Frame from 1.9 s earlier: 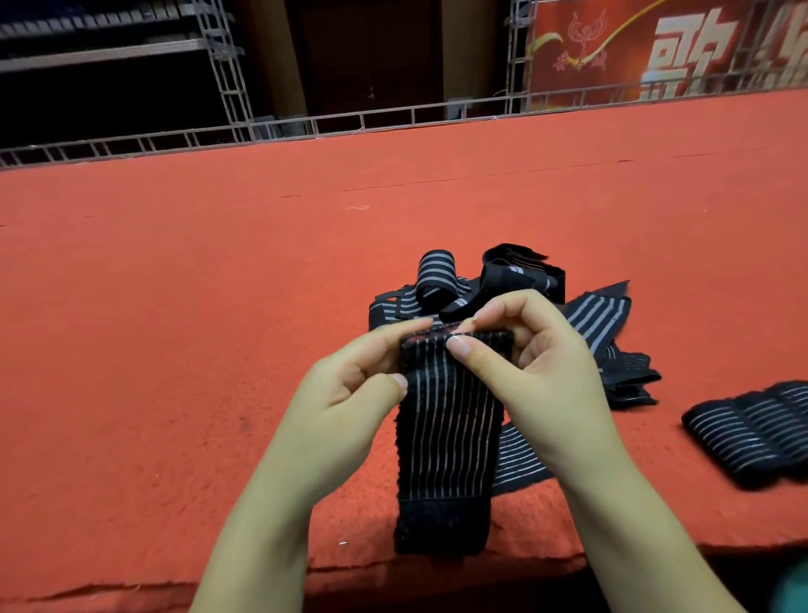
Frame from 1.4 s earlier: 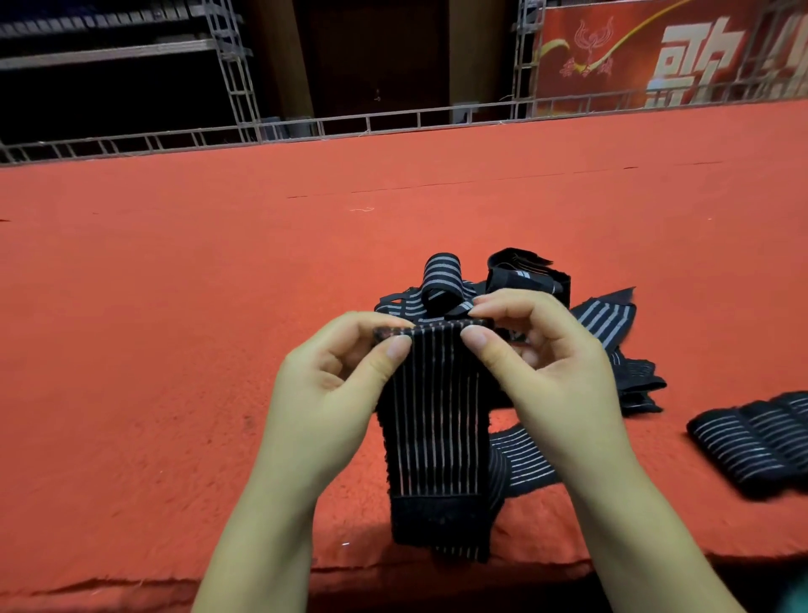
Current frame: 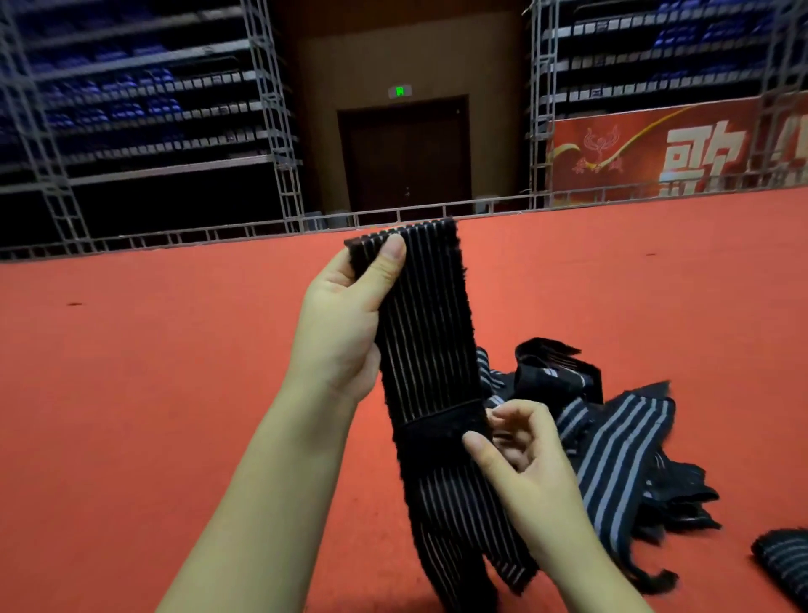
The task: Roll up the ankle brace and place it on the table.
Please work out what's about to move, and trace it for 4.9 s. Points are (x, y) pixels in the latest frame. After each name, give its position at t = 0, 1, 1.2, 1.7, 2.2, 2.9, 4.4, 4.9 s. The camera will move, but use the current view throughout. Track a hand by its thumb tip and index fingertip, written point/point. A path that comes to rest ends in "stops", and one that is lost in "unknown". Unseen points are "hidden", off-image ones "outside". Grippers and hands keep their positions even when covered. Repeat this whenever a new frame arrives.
black ankle wrap with thin white stripes: (436, 398) (437, 375) (426, 378) (472, 564) (469, 569) (466, 557) (476, 520) (457, 515)
left hand: (400, 244)/(409, 244) (404, 182)/(418, 183) (393, 188)/(407, 190) (469, 458)/(481, 452) (418, 455)/(465, 471) (443, 474)/(456, 467) (448, 466)/(462, 466) (439, 468)/(460, 485)
right hand: (463, 439)/(486, 421) (451, 382)/(474, 333) (449, 404)/(427, 391) (489, 440)/(482, 426) (477, 464)/(472, 452) (476, 479)/(463, 465) (487, 451)/(472, 445) (482, 472)/(464, 439)

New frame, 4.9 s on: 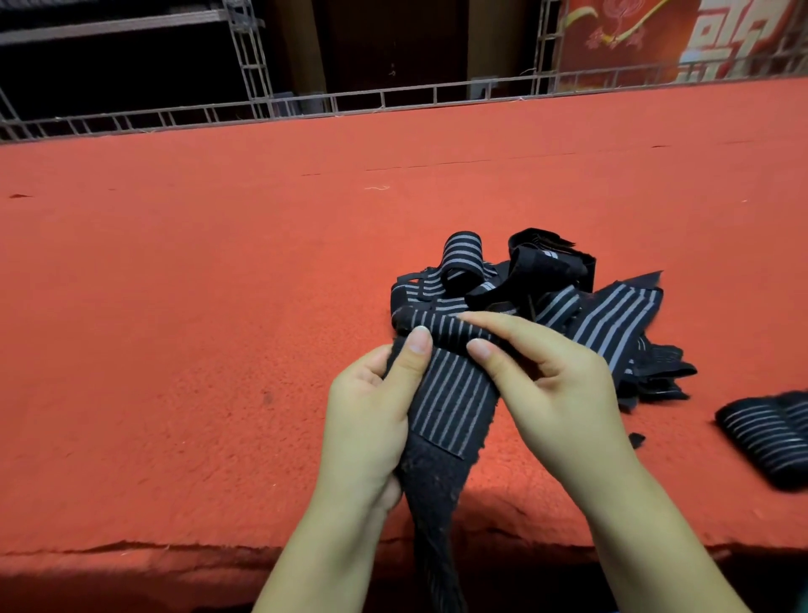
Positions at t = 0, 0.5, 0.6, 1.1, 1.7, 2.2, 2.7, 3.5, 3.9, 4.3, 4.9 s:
black ankle wrap with thin white stripes: (448, 386) (445, 400) (450, 399) (477, 383) (458, 396) (467, 395) (485, 373) (451, 403) (452, 396) (467, 376) (465, 378)
left hand: (430, 339)/(453, 357) (427, 347)/(436, 356) (423, 355)/(446, 353) (456, 354)/(475, 349) (417, 328)/(468, 369) (434, 351)/(460, 344) (489, 359)/(481, 370) (433, 326)/(445, 380) (426, 347)/(440, 349) (428, 339)/(460, 341) (440, 344)/(471, 367)
right hand: (476, 345)/(458, 312) (474, 357)/(440, 340) (466, 351)/(445, 352) (500, 323)/(493, 306) (470, 360)/(460, 321) (471, 356)/(455, 340) (492, 332)/(491, 316) (447, 385)/(447, 350) (477, 353)/(443, 356) (500, 316)/(483, 314) (484, 351)/(477, 317)

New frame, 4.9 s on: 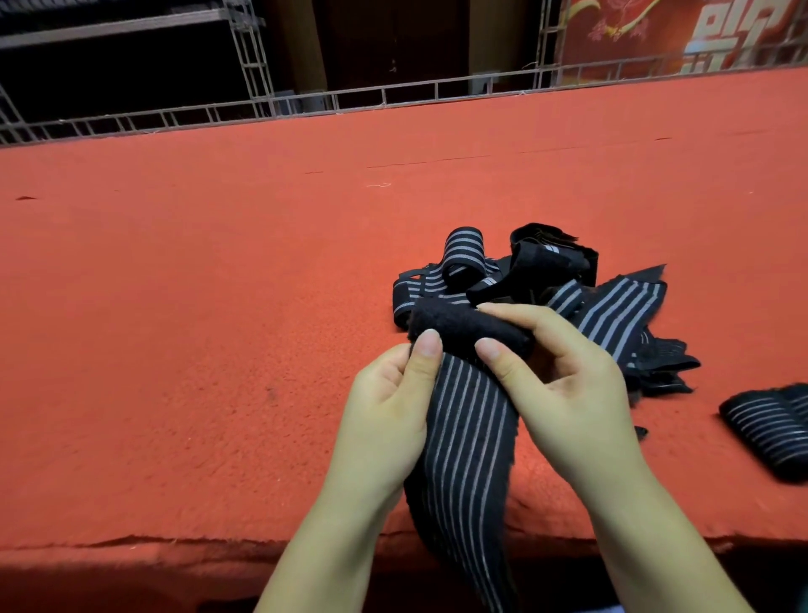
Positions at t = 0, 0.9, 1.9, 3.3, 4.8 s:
black ankle wrap with thin white stripes: (465, 373) (453, 384) (467, 369) (456, 392) (478, 366)
left hand: (439, 339)/(471, 361) (462, 343)/(435, 330) (455, 350)/(452, 331) (434, 335)/(466, 371) (441, 380)/(453, 393)
right hand: (483, 345)/(476, 312) (481, 356)/(452, 338) (486, 326)/(484, 301) (481, 359)/(466, 349) (525, 318)/(504, 293)

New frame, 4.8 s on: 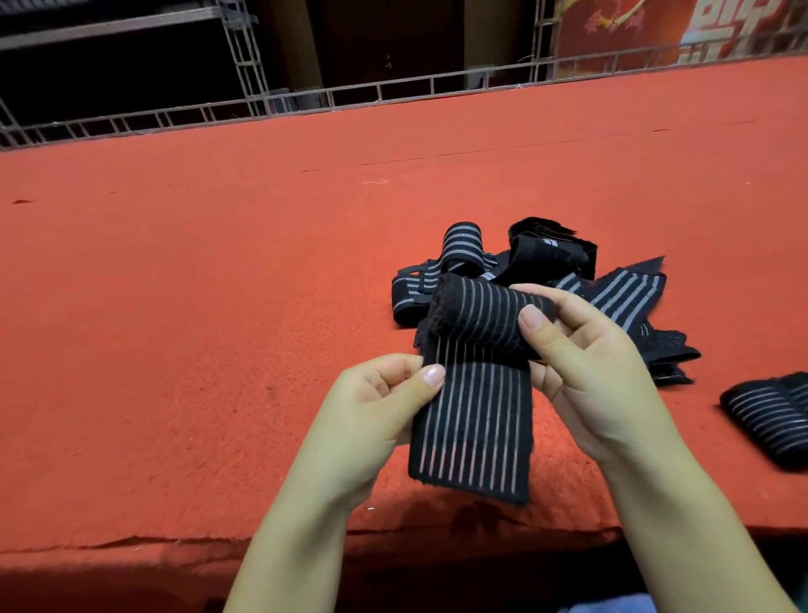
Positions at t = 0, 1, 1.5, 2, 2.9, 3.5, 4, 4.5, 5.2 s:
black ankle wrap with thin white stripes: (480, 360) (459, 366) (466, 357) (499, 392) outside outside outside stops
black ankle wrap with wide grey stripes: (624, 300) (624, 300) (624, 300) (624, 300) (624, 300) (624, 300) (624, 300) (664, 293) outside
left hand: (443, 375)/(455, 387) (428, 342)/(440, 358) (456, 367)/(448, 326) (457, 392)/(486, 358) (786, 380)/(801, 349) (763, 369)/(767, 344) (580, 348)/(582, 328) (511, 365)/(513, 342) (556, 340)/(580, 322)
right hand: (526, 311)/(504, 286) (482, 351)/(470, 302) (482, 372)/(483, 320) (510, 397)/(506, 347) outside outside (650, 339)/(649, 318) (591, 362)/(595, 344) (604, 356)/(596, 353)

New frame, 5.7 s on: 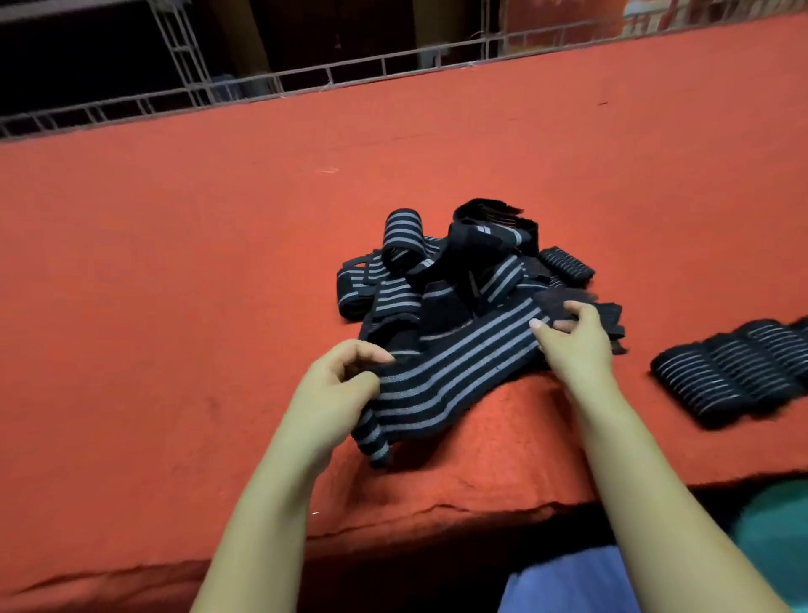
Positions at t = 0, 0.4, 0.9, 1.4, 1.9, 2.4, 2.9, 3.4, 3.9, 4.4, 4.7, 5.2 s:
black ankle wrap with wide grey stripes: (457, 369) (464, 369) (476, 356) (443, 365) (398, 395) (401, 386) (390, 335) (371, 285) (393, 334) (348, 321) (312, 312) (376, 324)
tangled bunch of black ankle wraps: (467, 278) (467, 278) (467, 278) (467, 278) (467, 278) (467, 278) (478, 268) (483, 312) (525, 288) (508, 293) (500, 285) (506, 281)
left hand: (368, 387)/(390, 365) (362, 395)/(381, 363) (386, 383)/(409, 353) (408, 293)/(428, 305) (343, 318)/(353, 304) (328, 320)/(338, 304) (332, 296)/(339, 256) (362, 190)/(351, 200) (364, 295)/(354, 279) (294, 248)/(280, 228) (235, 233)/(214, 212) (351, 282)/(357, 259)
right hand: (529, 320)/(560, 304) (555, 317)/(588, 304) (559, 288)/(569, 276) (467, 285)/(482, 270) (405, 204)/(422, 185) (418, 225)/(416, 219) (453, 48)/(451, 25) (370, 208)/(352, 203) (440, 298)/(448, 262) (493, 270)/(498, 271) (527, 245)/(537, 251) (451, 273)/(463, 252)

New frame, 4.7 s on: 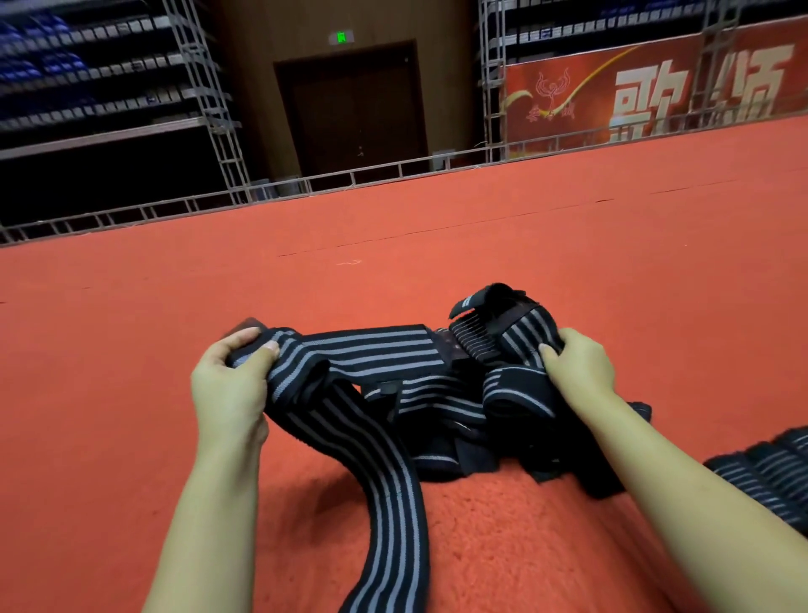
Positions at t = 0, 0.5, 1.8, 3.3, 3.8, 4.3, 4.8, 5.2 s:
black ankle wrap with wide grey stripes: (341, 417) (402, 426) (410, 415) (445, 509) (434, 538) (413, 516) (408, 529) (406, 533)
tangled bunch of black ankle wraps: (524, 386) (530, 383) (557, 380) (548, 421) stops
left hand: (276, 343)/(260, 324) (378, 385)/(384, 360) (421, 349)/(403, 351) (445, 458)/(408, 381) (390, 445)/(375, 400) (378, 406)/(382, 353) (384, 408)/(409, 390) (375, 409)/(414, 395)
right hand: (547, 346)/(557, 351) (474, 372)/(485, 350) (491, 350)/(496, 343) (464, 366)/(450, 374) (521, 358)/(513, 374) (432, 383)/(420, 388) (416, 395)/(422, 400) (409, 403)/(417, 405)

